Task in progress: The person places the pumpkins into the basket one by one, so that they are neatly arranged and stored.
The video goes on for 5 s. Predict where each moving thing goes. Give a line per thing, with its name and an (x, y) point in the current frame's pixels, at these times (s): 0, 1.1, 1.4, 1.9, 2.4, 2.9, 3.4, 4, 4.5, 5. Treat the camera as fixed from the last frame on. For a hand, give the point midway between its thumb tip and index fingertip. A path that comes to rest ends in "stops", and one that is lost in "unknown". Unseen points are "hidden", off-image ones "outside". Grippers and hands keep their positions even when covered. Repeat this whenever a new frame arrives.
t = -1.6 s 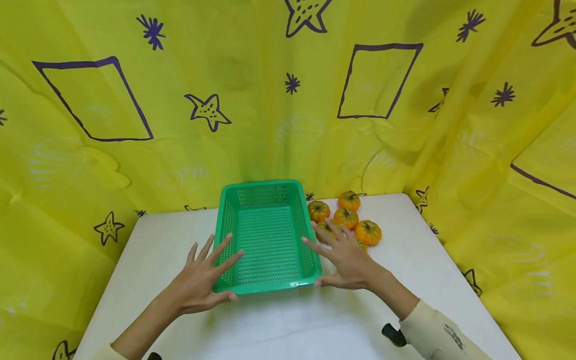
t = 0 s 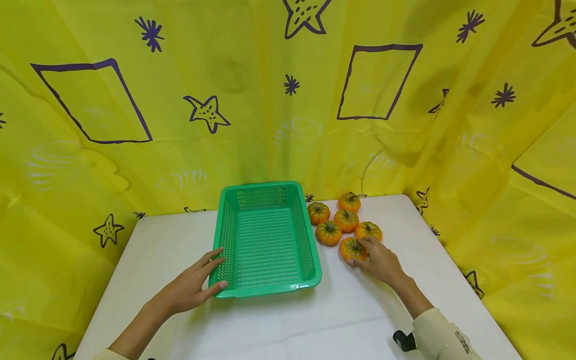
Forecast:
small orange pumpkin: (353, 250) (352, 250) (353, 245) (348, 236) (332, 226) (317, 215) (299, 209) (281, 204) (270, 203) (263, 206)
right hand: (359, 251) (358, 249) (358, 245) (352, 235) (337, 224) (321, 214) (304, 207) (286, 200) (276, 200) (269, 201)

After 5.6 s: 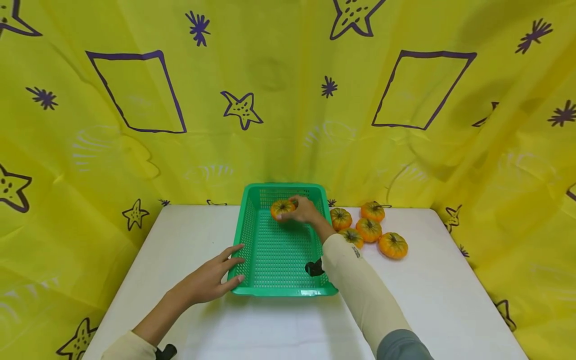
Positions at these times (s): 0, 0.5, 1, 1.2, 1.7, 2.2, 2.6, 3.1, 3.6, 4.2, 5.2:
small orange pumpkin: (284, 210) (279, 213) (276, 215) stops
right hand: (288, 208) (285, 211) (281, 212) (280, 212) (280, 213) (279, 214) (281, 209) (288, 191) (325, 189) (371, 211) (396, 239)

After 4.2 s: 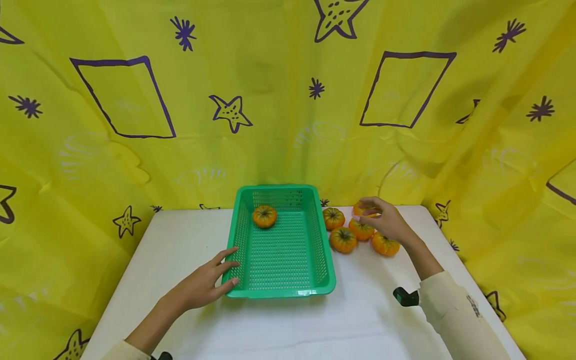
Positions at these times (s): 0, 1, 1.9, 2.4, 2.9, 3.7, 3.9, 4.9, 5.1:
small orange pumpkin: (385, 243) (385, 241) (384, 238) (381, 227) (369, 213) (349, 204) (344, 203) (306, 203) (300, 203)
right hand: (362, 210) (387, 236) (387, 234) (384, 224) (375, 211) (353, 201) (348, 200) (309, 200) (302, 200)

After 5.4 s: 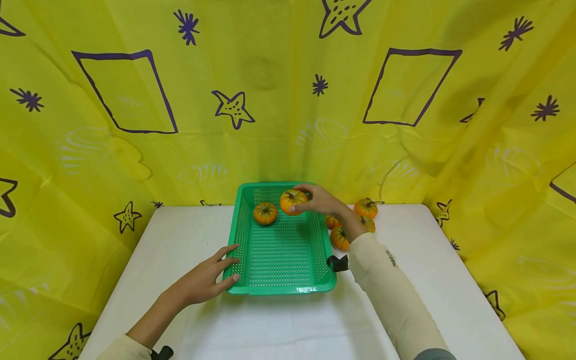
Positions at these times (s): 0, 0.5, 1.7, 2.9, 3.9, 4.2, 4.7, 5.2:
small orange pumpkin: (293, 202) (283, 212) (272, 226) (267, 235) stops
right hand: (296, 197) (286, 208) (276, 221) (272, 231) (271, 234) (272, 236) (273, 226) (281, 205)

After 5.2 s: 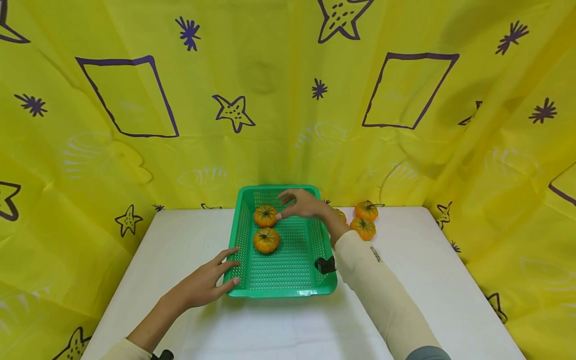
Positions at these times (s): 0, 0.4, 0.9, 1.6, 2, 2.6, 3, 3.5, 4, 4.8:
small orange pumpkin: (344, 240) (344, 240) (344, 240) (344, 240) (343, 240) (342, 239) (341, 240) (344, 239) (356, 223) (344, 201)
right hand: (282, 207) (306, 195) (345, 208) (355, 236) (350, 238) (349, 240) (347, 240) (349, 237) (359, 218) (349, 197)

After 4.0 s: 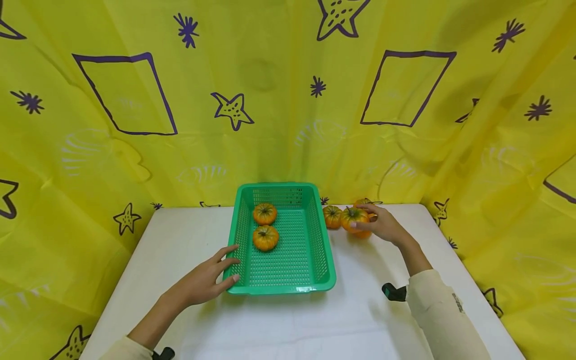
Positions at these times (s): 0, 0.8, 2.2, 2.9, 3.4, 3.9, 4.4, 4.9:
small orange pumpkin: (355, 220) (342, 199) (297, 198) (282, 202) (281, 207) (282, 213) (282, 216) (278, 221)
right hand: (357, 215) (347, 195) (301, 194) (288, 199) (285, 204) (286, 209) (285, 214) (283, 219)

